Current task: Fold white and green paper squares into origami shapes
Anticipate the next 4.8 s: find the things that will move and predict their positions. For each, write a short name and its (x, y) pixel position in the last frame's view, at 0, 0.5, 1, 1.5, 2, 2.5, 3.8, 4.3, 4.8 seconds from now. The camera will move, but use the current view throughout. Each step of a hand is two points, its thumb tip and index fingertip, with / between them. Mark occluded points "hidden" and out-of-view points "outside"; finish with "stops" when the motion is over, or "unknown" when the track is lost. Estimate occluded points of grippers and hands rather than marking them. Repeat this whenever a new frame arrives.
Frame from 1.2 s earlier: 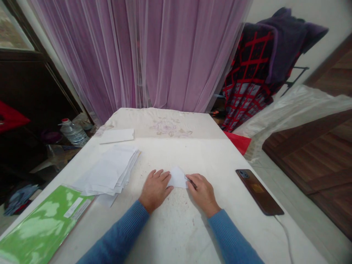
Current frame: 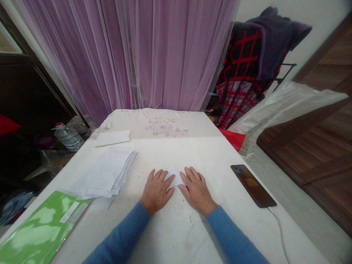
left hand: (173, 187)/(175, 176) (173, 187)/(174, 176) (177, 179)/(174, 169) (165, 184)/(168, 177) (156, 185)/(166, 179) (166, 185)/(168, 178) (161, 175)/(163, 169) (160, 177)/(163, 168) (161, 178)/(169, 175)
right hand: (182, 184)/(180, 173) (186, 187)/(183, 176) (181, 185)/(180, 174) (185, 189)/(183, 177) (189, 185)/(182, 181) (188, 179)/(184, 178) (183, 173)/(185, 177) (183, 171)/(186, 177) (183, 171)/(185, 174)

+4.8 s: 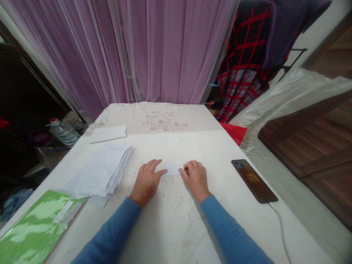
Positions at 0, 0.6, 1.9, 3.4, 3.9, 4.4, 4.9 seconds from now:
left hand: (158, 175)/(167, 172) (160, 178)/(170, 175) (169, 175)/(169, 176) (163, 170)/(165, 170) (166, 171)/(163, 172) (161, 177)/(162, 171) (159, 177)/(161, 173)
right hand: (181, 167)/(184, 170) (175, 182)/(171, 173) (184, 172)/(179, 170) (181, 168)/(182, 156) (173, 165)/(173, 155) (173, 169)/(175, 153) (171, 168)/(164, 157)

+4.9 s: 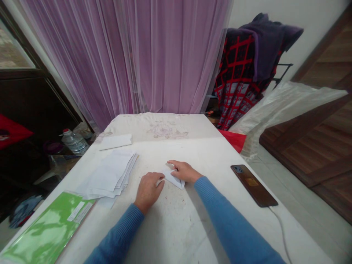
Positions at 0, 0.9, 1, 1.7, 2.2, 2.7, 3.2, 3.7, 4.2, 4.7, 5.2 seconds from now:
left hand: (162, 181)/(164, 177) (157, 175)/(159, 176) (158, 176)/(160, 177) (159, 182)/(161, 181) (158, 184)/(163, 179) (156, 190)/(162, 182) (159, 187)/(162, 178) (157, 181)/(157, 178) (157, 180)/(159, 177) (159, 180)/(161, 178) (160, 181)/(162, 178)
right hand: (173, 173)/(166, 163) (172, 183)/(169, 181) (172, 183)/(168, 181) (175, 182)/(170, 182) (174, 182)/(170, 182) (176, 183)/(170, 183) (180, 181)/(183, 175) (180, 180)/(180, 179) (179, 179)/(177, 180) (178, 181)/(174, 175) (182, 186)/(178, 180)

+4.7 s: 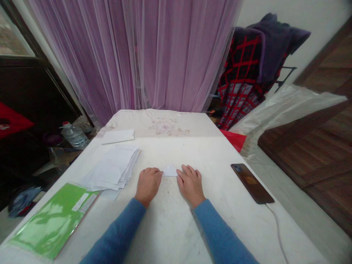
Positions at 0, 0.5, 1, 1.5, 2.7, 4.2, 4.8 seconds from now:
small folded white paper: (170, 171) (171, 172) (171, 171) (171, 168) (162, 160) (170, 172) (169, 173)
left hand: (161, 175)/(163, 174) (163, 177)/(164, 173) (163, 176)/(165, 171) (164, 170)/(162, 173) (165, 163)/(159, 154) (163, 173)/(170, 164) (159, 176)/(168, 170)
right hand: (179, 176)/(176, 171) (183, 182)/(180, 176) (177, 178)/(174, 172) (178, 172)/(174, 169) (170, 170)/(166, 170) (177, 170)/(171, 168) (179, 171)/(171, 171)

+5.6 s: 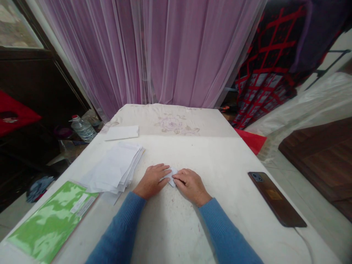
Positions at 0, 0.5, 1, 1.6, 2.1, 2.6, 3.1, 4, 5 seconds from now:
left hand: (167, 179)/(172, 172) (167, 178)/(172, 170) (168, 177)/(172, 169) (167, 177)/(174, 171) (168, 175)/(174, 168) (166, 174)/(171, 168) (161, 183)/(165, 176) (174, 179)/(175, 175) (169, 179)/(171, 170)
right hand: (175, 179)/(171, 179) (172, 182)/(170, 180) (173, 185)/(169, 183) (172, 198)/(170, 185) (172, 196)/(170, 185) (173, 196)/(170, 185) (173, 195)/(170, 185) (173, 195)/(175, 179) (176, 191)/(183, 173)

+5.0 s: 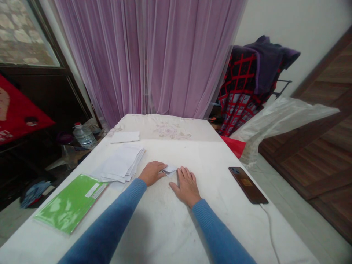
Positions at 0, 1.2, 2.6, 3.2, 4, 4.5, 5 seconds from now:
small folded white paper: (171, 172) (170, 164) (171, 168) (169, 167) (170, 171) stops
left hand: (166, 173)/(168, 166) (168, 160)/(166, 156) (167, 164)/(167, 169) (163, 165)/(164, 163) (167, 175)/(169, 173) (163, 171)/(162, 173) (163, 172)/(161, 173)
right hand: (172, 182)/(178, 169) (175, 162)/(174, 160) (176, 166)/(173, 168) (174, 172)/(169, 168) (176, 173)/(173, 172) (175, 169)/(175, 171) (175, 168)/(176, 171)

